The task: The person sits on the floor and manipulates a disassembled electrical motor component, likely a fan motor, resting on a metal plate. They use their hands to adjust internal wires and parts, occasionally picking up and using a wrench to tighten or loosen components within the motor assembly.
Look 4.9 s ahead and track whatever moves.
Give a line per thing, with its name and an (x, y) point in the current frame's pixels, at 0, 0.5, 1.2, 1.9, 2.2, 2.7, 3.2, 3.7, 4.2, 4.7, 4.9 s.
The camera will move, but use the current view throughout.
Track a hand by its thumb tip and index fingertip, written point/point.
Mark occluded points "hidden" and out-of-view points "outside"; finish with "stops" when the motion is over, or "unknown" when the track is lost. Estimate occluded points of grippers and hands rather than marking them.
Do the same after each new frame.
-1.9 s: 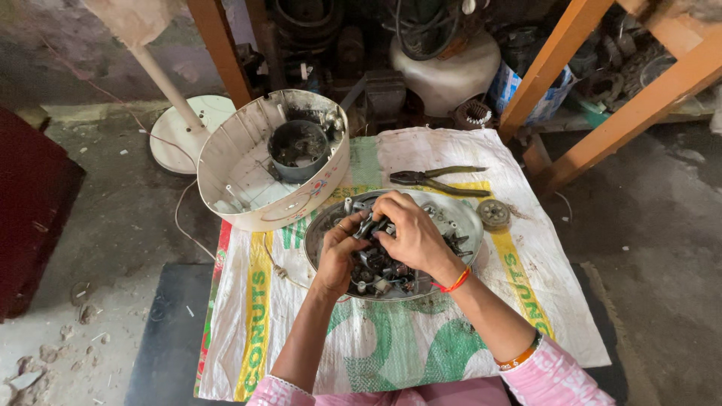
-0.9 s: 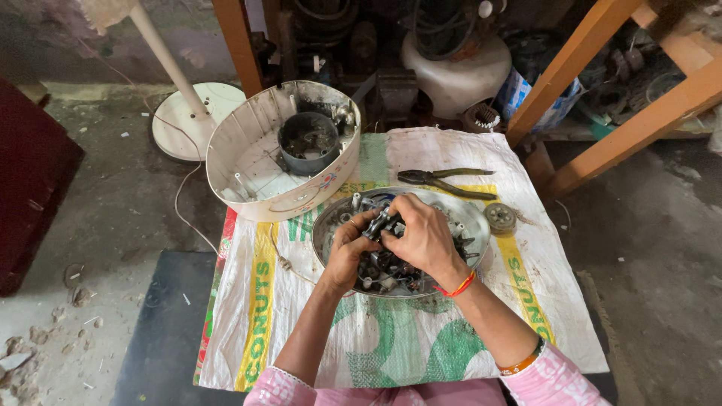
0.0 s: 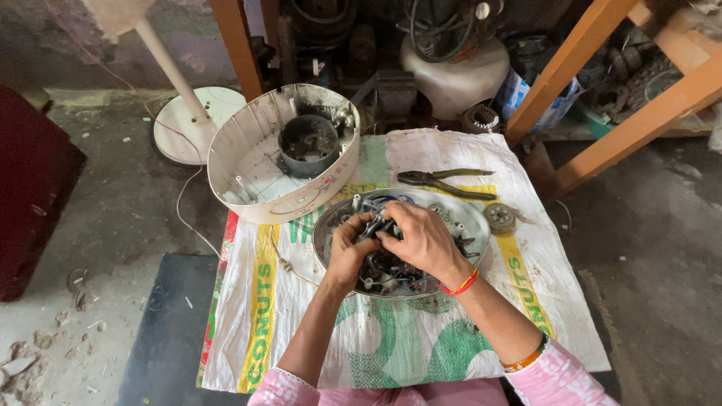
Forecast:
left hand: (377, 244)/(378, 219) (384, 243)/(376, 220) (380, 242)/(375, 222) (382, 240)/(372, 222) (382, 243)/(373, 223) (364, 230)/(375, 220) (370, 229)/(377, 222) stops
right hand: (380, 234)/(388, 213) (382, 237)/(386, 214) (380, 238)/(386, 210) (386, 243)/(377, 202) (381, 233)/(373, 200) (382, 241)/(387, 202) (381, 234)/(384, 204) (383, 238)/(391, 204) (382, 239)/(388, 202) stops

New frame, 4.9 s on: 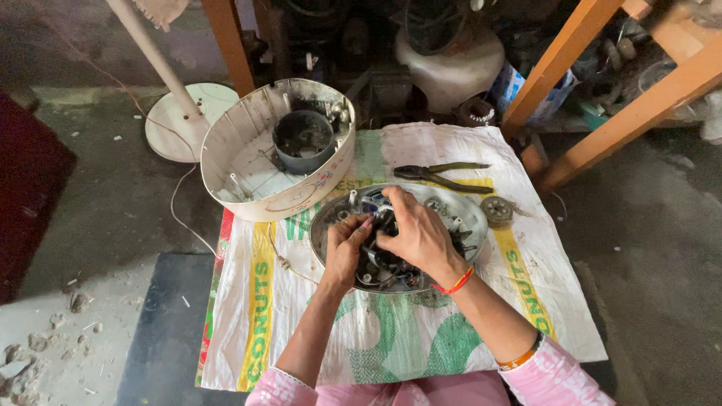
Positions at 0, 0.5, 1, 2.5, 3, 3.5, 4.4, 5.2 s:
left hand: (368, 226)/(375, 219) (368, 226)/(375, 219) (374, 235)/(377, 211) (375, 226)/(374, 215) (375, 223)/(374, 210) (380, 223)/(379, 206) (385, 220)/(381, 205) (385, 219)/(384, 206)
right hand: (379, 232)/(388, 192) (382, 228)/(388, 192) (388, 226)/(381, 193) (392, 233)/(392, 223) (388, 247)/(382, 230) (388, 248)/(385, 231) (392, 236)/(392, 228) (396, 238)/(394, 226)

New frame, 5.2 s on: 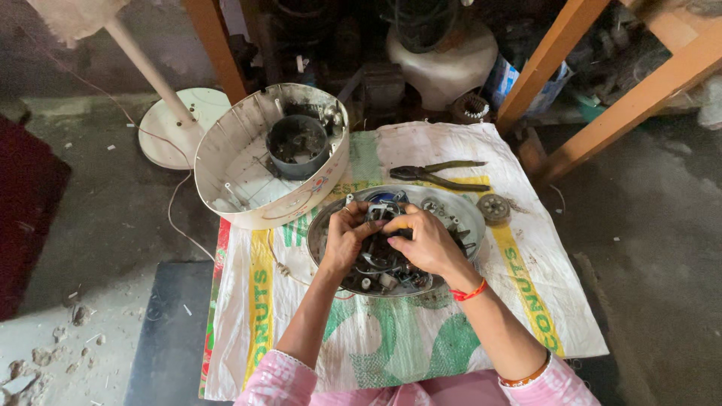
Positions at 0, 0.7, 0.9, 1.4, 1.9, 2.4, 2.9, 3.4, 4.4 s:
left hand: (379, 225)/(378, 211) (380, 223)/(377, 209) (380, 224)/(376, 210) (381, 223)/(376, 208) (379, 223)/(373, 208) (379, 220)/(373, 207) (380, 220)/(375, 205) (378, 228)/(371, 209) (369, 231)/(366, 224)
right hand: (391, 243)/(389, 231) (387, 240)/(390, 230) (384, 238)/(388, 230) (383, 233)/(388, 229) (388, 240)/(383, 230) (386, 247)/(381, 232) (383, 238)/(382, 230) (396, 251)/(381, 247) (401, 253)/(380, 248)

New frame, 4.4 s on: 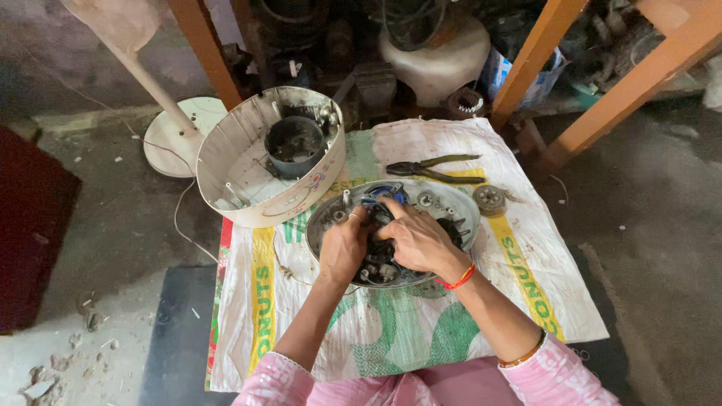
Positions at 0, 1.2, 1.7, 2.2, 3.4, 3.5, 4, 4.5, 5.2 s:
electric motor with copper windings: (387, 237) (388, 238) (389, 240) (399, 243) (404, 242) (407, 242) (409, 241) (410, 233) (406, 234)
left hand: (367, 224)/(363, 218) (366, 229)/(364, 227) (364, 239)/(367, 229) (361, 239)/(369, 225) (370, 247)/(372, 232) (370, 246)/(373, 231) (369, 247)/(371, 230) (369, 251)/(373, 235) (369, 249)/(368, 238)
right hand: (398, 245)/(377, 241) (400, 249)/(383, 242) (401, 248)/(377, 240) (412, 213)/(406, 203) (453, 250)/(431, 207) (454, 260)/(424, 219) (444, 250)/(438, 226) (442, 245)/(445, 225) (427, 240)/(444, 207)

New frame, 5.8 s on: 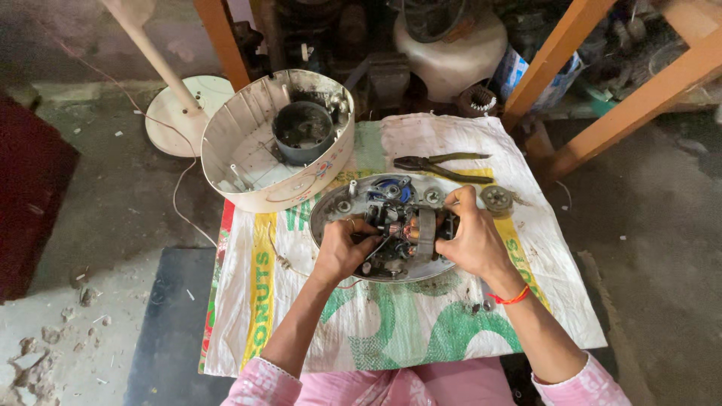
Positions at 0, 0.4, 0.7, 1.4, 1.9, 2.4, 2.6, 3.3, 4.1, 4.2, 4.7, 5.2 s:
left hand: (375, 240)/(372, 232) (375, 239)/(371, 233) (375, 239)/(374, 231) (374, 241)/(374, 227) (375, 241)/(375, 227) (378, 242)/(377, 225) (378, 241)/(376, 225) (376, 237)/(360, 220) (380, 238)/(366, 206) (379, 239)/(365, 206) (386, 233)/(380, 198) (393, 236)/(391, 195)
right hand: (438, 238)/(454, 200) (434, 237)/(453, 204) (436, 242)/(456, 210) (438, 240)/(461, 212) (441, 236)/(460, 206) (438, 236)/(461, 205) (436, 235)/(459, 207) (426, 230)/(449, 200) (428, 234)/(453, 206) (429, 233)/(454, 204) (441, 240)/(460, 205) (446, 248)/(451, 219)

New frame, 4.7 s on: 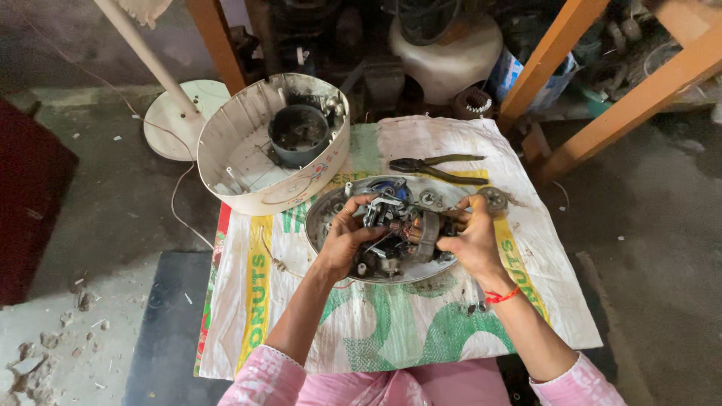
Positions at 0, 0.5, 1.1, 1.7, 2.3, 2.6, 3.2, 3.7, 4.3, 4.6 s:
left hand: (382, 233)/(377, 199) (389, 236)/(387, 196) (389, 237)/(390, 199) (387, 237)/(387, 201) (382, 238)/(380, 204) (386, 229)/(382, 207) (381, 234)/(375, 201) (391, 252)/(376, 208) (388, 243)/(377, 209) (385, 233)/(380, 204)
right hand: (438, 240)/(456, 205) (442, 248)/(447, 219) (418, 222)/(432, 185) (392, 222)/(386, 192) (394, 222)/(388, 198) (394, 221)/(389, 199) (400, 215)/(388, 195) (397, 218)/(391, 199) (398, 216)/(396, 196) (399, 211)/(399, 190)

